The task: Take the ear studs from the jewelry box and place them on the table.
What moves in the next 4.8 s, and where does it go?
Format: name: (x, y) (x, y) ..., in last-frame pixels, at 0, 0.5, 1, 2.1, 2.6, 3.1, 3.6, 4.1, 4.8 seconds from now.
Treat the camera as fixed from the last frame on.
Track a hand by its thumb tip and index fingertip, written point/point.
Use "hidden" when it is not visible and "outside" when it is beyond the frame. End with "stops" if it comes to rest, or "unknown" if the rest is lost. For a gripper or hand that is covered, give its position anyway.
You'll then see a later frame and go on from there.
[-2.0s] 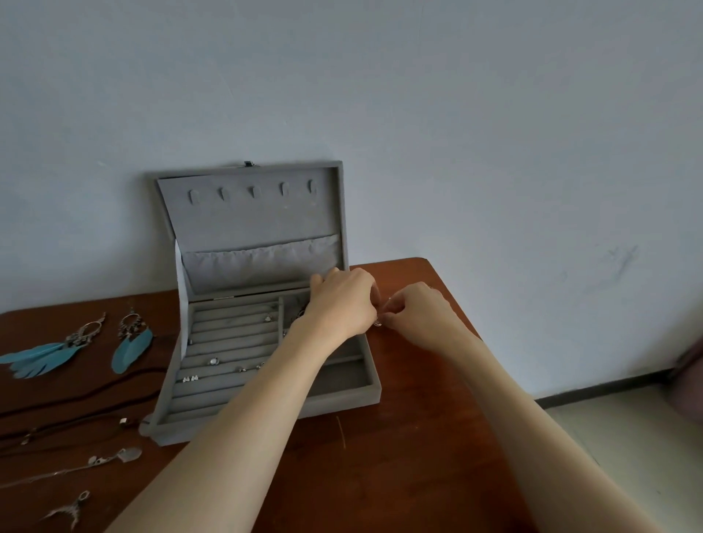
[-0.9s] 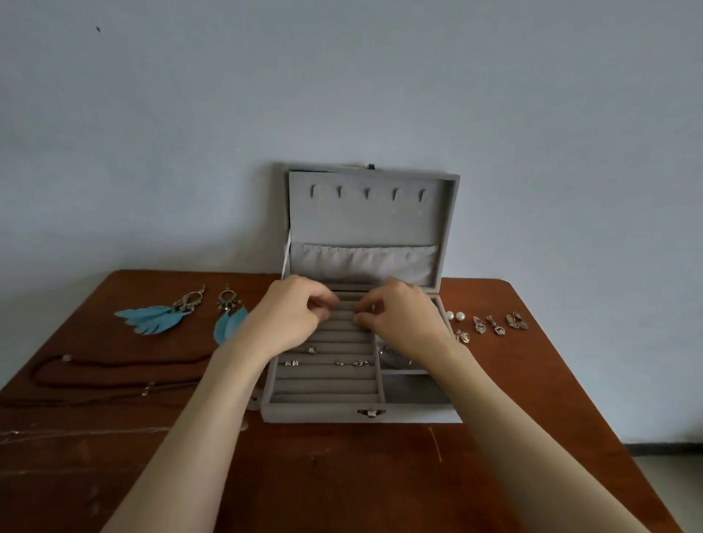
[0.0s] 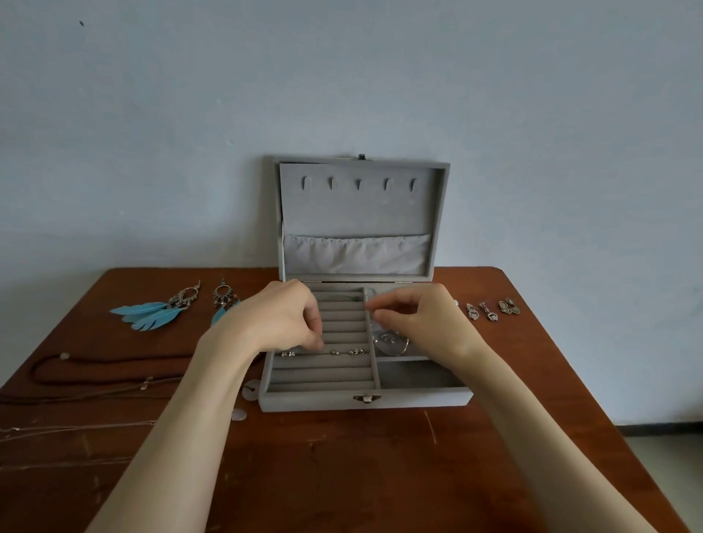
crystal ear stud: (315, 348) (450, 337) (492, 324) hidden (484, 334) stops
crystal ear stud: (369, 310) (489, 321) (506, 328) (492, 331) stops
tiny silver ear stud: (334, 353) (334, 353) (334, 353) (334, 353) (335, 352) (336, 356) (337, 355) (351, 342) (520, 328)
tiny silver ear stud: (351, 352) (351, 352) (351, 352) (351, 352) (352, 353) (351, 356) (355, 356) (379, 346) (533, 329)
left hand: (328, 343)/(322, 338) (454, 335)/(459, 340) (493, 316)/(492, 317) (335, 312)/(349, 301) (330, 361)/(340, 342) (332, 367)/(332, 355) (334, 361)/(335, 354) (344, 347)/(349, 339) (519, 315)/(518, 317)
right hand: (375, 311)/(363, 303) (488, 325)/(490, 322) (501, 329)/(507, 330) (408, 318)/(397, 311) (350, 349)/(343, 331) (353, 360)/(351, 357) (352, 357)/(354, 351) (377, 342)/(383, 344) (527, 324)/(526, 326)

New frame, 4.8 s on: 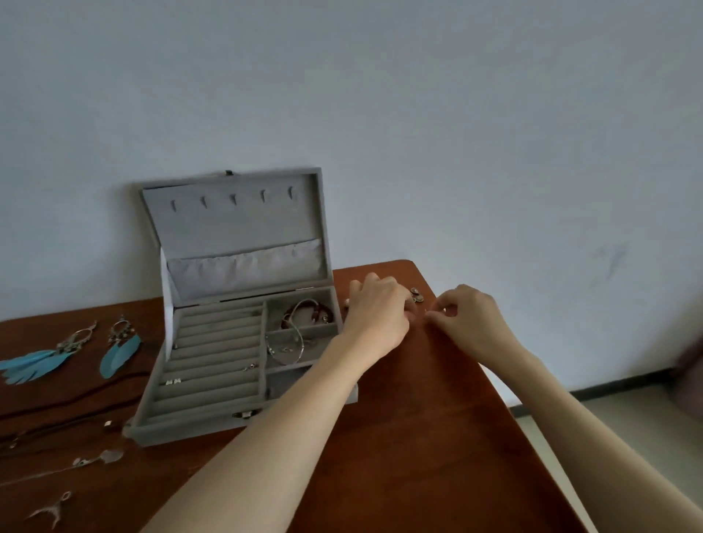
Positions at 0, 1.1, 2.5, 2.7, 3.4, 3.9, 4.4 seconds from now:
small silver ear stud: (247, 367) hidden (239, 373) (294, 369) (361, 354) (352, 356) hidden
small silver ear stud: (253, 365) hidden (276, 354) (346, 355) (373, 351) stops
left hand: (414, 303)/(416, 305) (243, 337)/(267, 326) (247, 367)/(243, 364) (301, 360)/(296, 364) (359, 333)/(357, 329) (323, 312)/(338, 308) (142, 367)/(160, 355)
right hand: (427, 310)/(427, 312) (297, 344)/(290, 343) (274, 349)/(275, 358) (344, 353)/(340, 365) (370, 340)/(366, 348) (356, 324)/(346, 323) (202, 368)/(195, 363)

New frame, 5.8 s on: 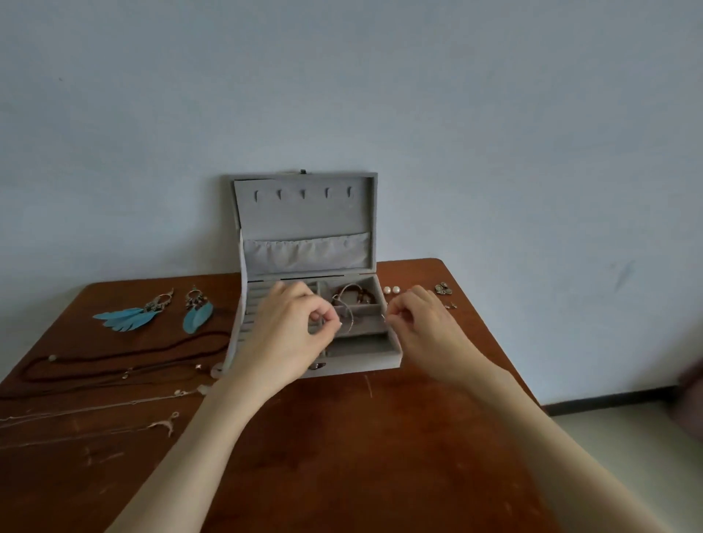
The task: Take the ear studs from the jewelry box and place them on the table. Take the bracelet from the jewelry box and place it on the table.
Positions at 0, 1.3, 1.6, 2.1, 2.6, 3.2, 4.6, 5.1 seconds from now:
pale cord bracelet with red beads: (350, 295) (350, 295) (350, 295) (344, 293) (336, 266) (289, 394) (283, 396) (283, 396)
red bead bracelet: (361, 297) (361, 297) (361, 297) (361, 297) (361, 297) (361, 297) (345, 292) (316, 276)
small bright ear stud: (337, 321) (400, 328) (400, 328) (400, 328) (400, 328) hidden hidden hidden
small bright ear stud: (386, 315) (426, 335) stops
left hand: (340, 314)/(337, 318) (348, 286)/(356, 279) (333, 304)/(329, 275) (335, 303)/(332, 275) (320, 264)/(328, 266) (271, 382)/(280, 373) (297, 324)/(300, 294) (319, 276)/(322, 264)
right hand: (386, 311)/(384, 317) (398, 291)/(389, 293) (359, 276)/(364, 279) (349, 274)/(350, 277) (345, 256)/(344, 262) (310, 383)/(315, 388) (358, 276)/(366, 280) (326, 243)/(323, 251)

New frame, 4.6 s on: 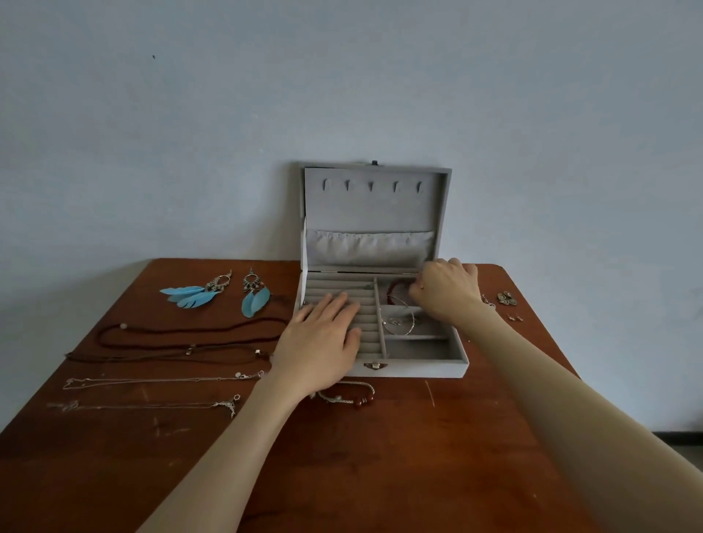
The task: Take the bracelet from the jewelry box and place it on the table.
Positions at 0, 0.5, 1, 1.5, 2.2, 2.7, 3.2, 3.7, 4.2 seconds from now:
red bead bracelet: (403, 292) (391, 274) (344, 436) (337, 442) stops
silver bangle bracelet with charms: (399, 322) (399, 322) (399, 322) (399, 322) (401, 321) (394, 294) (361, 370) (331, 476) (343, 485)
left hand: (358, 321)/(360, 290) (392, 274)/(395, 262) (320, 414)/(325, 407) (311, 399)/(316, 386) (375, 320)/(369, 289) (391, 300)/(387, 284) (331, 359)/(339, 352) (302, 470)/(298, 472) (324, 374)/(325, 368)
right hand: (419, 277)/(426, 282) (405, 240)/(403, 248) (374, 419)/(375, 418) (366, 398)/(363, 395) (415, 307)/(419, 310) (402, 271)/(397, 274) (386, 365)/(390, 367) (358, 471)/(356, 470) (405, 356)/(401, 364)

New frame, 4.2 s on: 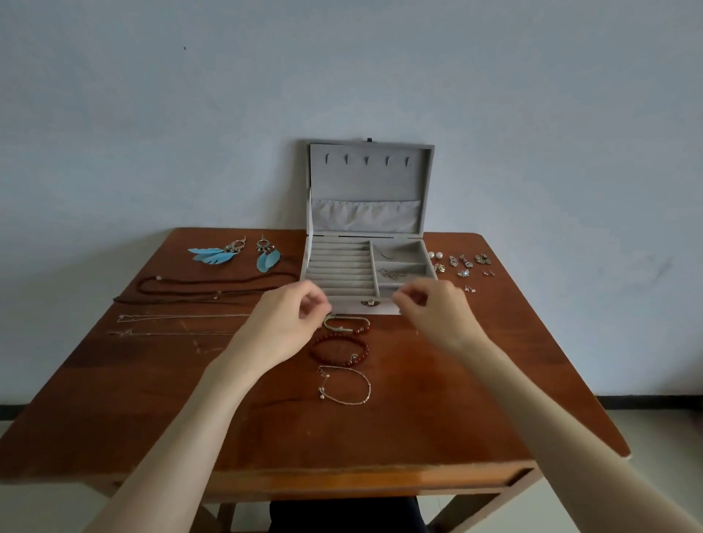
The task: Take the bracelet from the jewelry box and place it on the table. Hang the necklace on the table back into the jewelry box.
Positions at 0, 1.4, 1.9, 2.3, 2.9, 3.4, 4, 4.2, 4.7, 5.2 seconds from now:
dark red beaded necklace: (214, 285) (214, 285) (214, 285) (214, 285) (214, 285) (214, 285) (214, 285) (214, 285) (239, 281) (234, 275)
thin silver chain bracelet: (395, 275) (399, 259) (400, 298) (405, 324) (416, 330) (420, 331) (409, 329) stops
left hand: (330, 303)/(331, 301) (405, 265)/(406, 261) (395, 270)/(386, 291) (385, 316)/(391, 311) (393, 316)/(392, 319) (398, 311)/(404, 302) (394, 323)/(398, 308) (347, 313)/(357, 301) (236, 278)/(242, 265) (222, 261)/(230, 262)
right hand: (394, 291)/(391, 299) (394, 254)/(395, 259) (415, 285)/(417, 290) (433, 308)/(433, 308) (445, 318)/(435, 318) (450, 315)/(437, 316) (426, 305)/(410, 299) (373, 287)/(358, 286) (273, 261)/(274, 260) (275, 253)/(279, 255)

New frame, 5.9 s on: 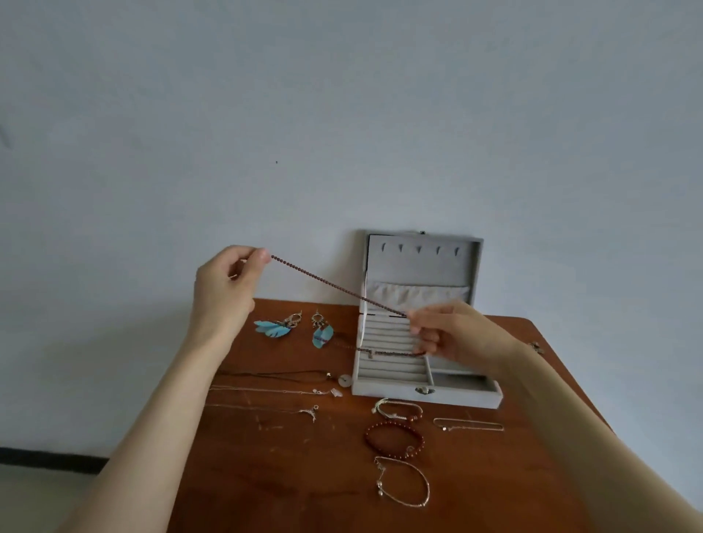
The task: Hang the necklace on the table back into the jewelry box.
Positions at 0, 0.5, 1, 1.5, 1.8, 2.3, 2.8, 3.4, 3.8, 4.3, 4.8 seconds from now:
dark red beaded necklace: (343, 297) (401, 357) (428, 343) (402, 368) (403, 368) (421, 371) (442, 314) (453, 277) (469, 256) (463, 260) (463, 258)
left hand: (264, 246)/(270, 254) (390, 327)/(392, 328) (365, 349)/(369, 355) (389, 332)/(396, 330) (389, 344)/(393, 342) (411, 356)/(419, 356) (404, 308)/(400, 300) (446, 265)/(452, 275) (456, 241)/(444, 250) (451, 241)/(451, 260) (452, 239)/(454, 261)
right hand: (404, 312)/(412, 330) (401, 304)/(369, 329) (460, 290)/(454, 301) (405, 333)/(384, 354) (407, 347)/(406, 359) (412, 339)/(416, 354) (459, 297)/(451, 302) (453, 275)/(451, 270) (472, 249)/(463, 254) (467, 247)/(457, 261) (468, 247)/(456, 264)

